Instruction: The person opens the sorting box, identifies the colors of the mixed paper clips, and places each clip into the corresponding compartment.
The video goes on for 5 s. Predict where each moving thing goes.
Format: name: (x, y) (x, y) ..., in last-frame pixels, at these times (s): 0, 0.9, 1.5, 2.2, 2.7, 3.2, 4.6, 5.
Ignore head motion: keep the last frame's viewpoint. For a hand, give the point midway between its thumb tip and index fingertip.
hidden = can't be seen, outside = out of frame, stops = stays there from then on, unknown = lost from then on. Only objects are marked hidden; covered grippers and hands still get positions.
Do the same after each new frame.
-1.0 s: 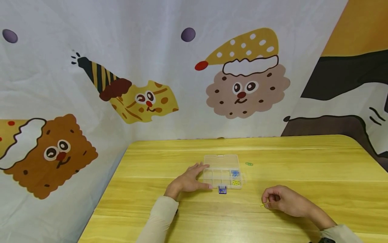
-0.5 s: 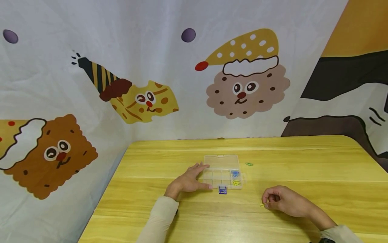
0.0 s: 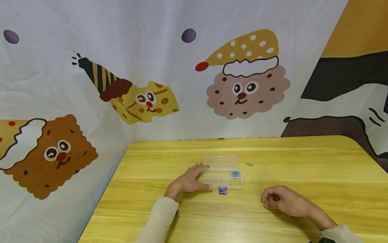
yellow paper clip: (264, 205) (259, 195) (255, 184) (244, 177) (238, 179) (236, 181) hidden hidden
right hand: (266, 207) (264, 197) (260, 185) (249, 178) (241, 180) (239, 180) (260, 183) (270, 187)

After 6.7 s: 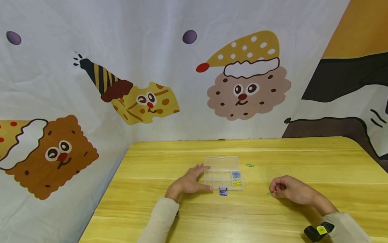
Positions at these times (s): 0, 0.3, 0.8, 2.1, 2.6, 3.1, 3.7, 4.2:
green paper clip: (270, 193) (270, 194) (270, 195) (258, 182) (250, 177) (242, 173) (234, 171) (229, 171)
right hand: (272, 195) (273, 196) (273, 196) (264, 183) (254, 179) (247, 175) (236, 172) (232, 172)

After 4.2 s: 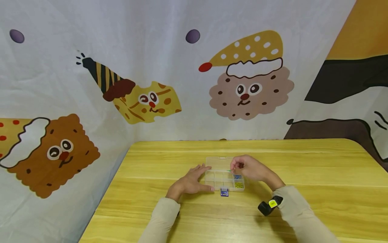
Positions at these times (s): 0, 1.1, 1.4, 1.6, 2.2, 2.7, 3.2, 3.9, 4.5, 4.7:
green paper clip: (231, 171) (227, 181) stops
right hand: (234, 172) (235, 171) (243, 168) (248, 167) (253, 166) stops

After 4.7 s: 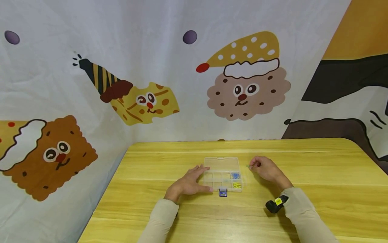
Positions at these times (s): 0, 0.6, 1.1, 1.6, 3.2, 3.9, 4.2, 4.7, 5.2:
green paper clip: (249, 166) (249, 167) (249, 168) (248, 168) (232, 168) (228, 170) (228, 171) (226, 178) (226, 178)
right hand: (252, 168) (252, 169) (252, 169) (251, 168) (235, 168) (230, 171) (230, 171) (232, 171) (241, 170)

